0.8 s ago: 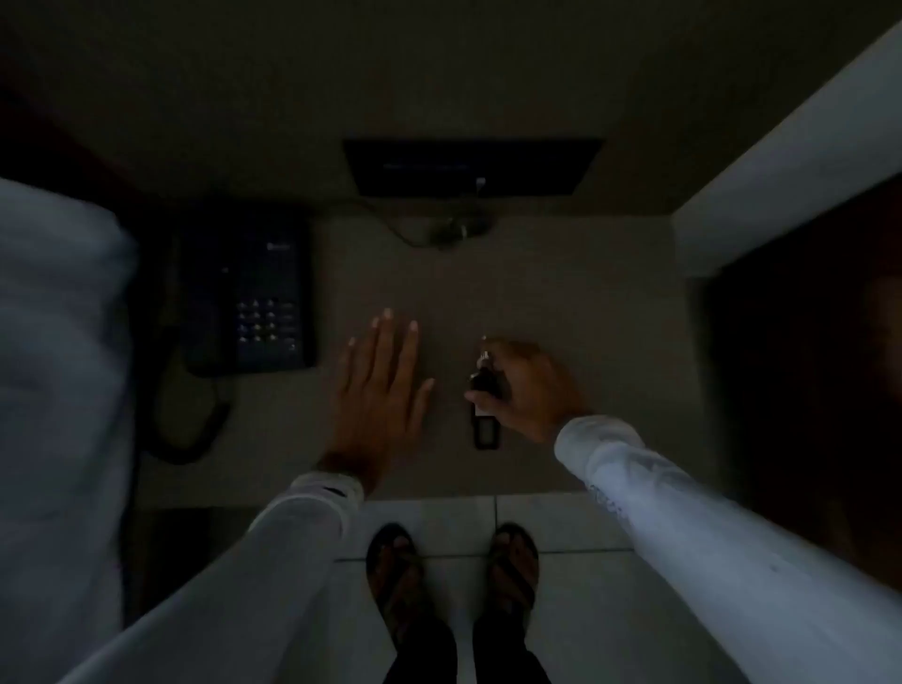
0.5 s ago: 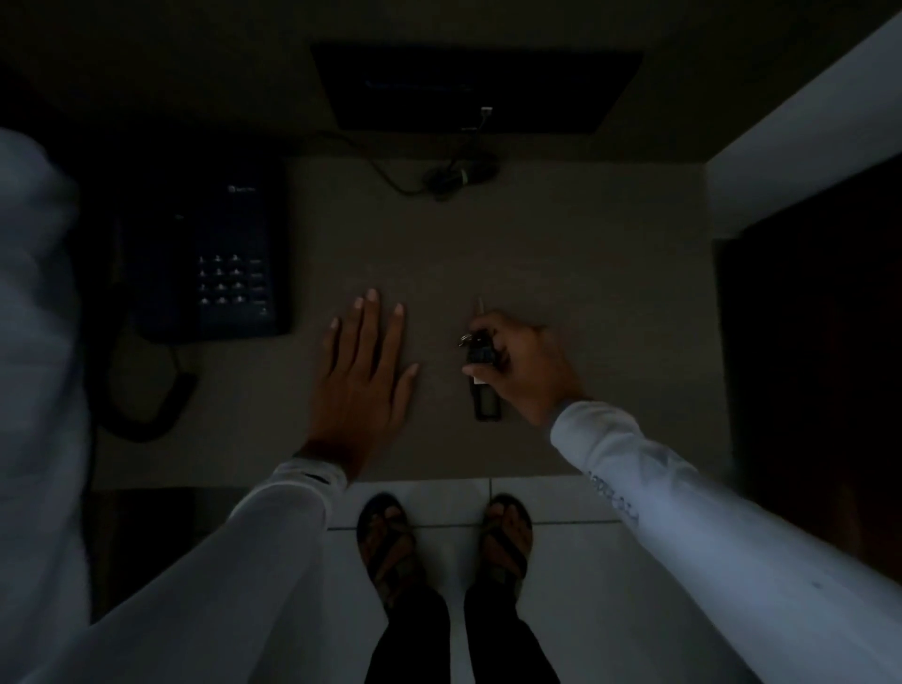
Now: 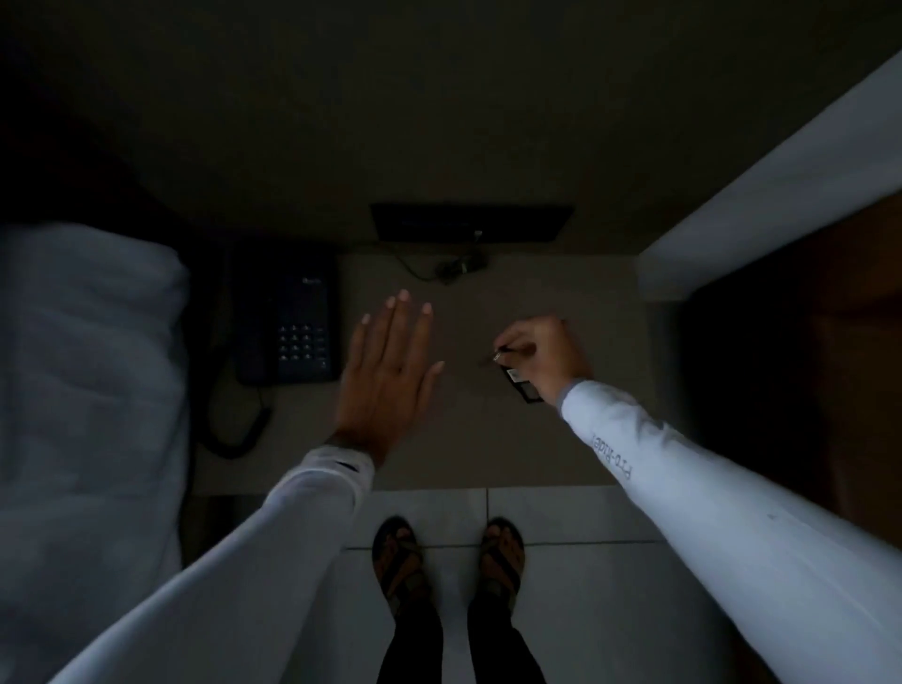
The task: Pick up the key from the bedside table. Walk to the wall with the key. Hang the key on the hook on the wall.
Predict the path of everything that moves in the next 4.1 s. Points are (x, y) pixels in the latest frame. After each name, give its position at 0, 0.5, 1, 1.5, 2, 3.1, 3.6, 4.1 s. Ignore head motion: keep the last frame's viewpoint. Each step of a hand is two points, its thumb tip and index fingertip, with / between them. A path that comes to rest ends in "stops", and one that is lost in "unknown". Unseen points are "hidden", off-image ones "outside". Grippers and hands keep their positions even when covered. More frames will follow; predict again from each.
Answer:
key with black tag: (517, 375) outside hidden hidden hidden hidden hidden hidden
right hand: (498, 362)/(496, 353) outside unknown

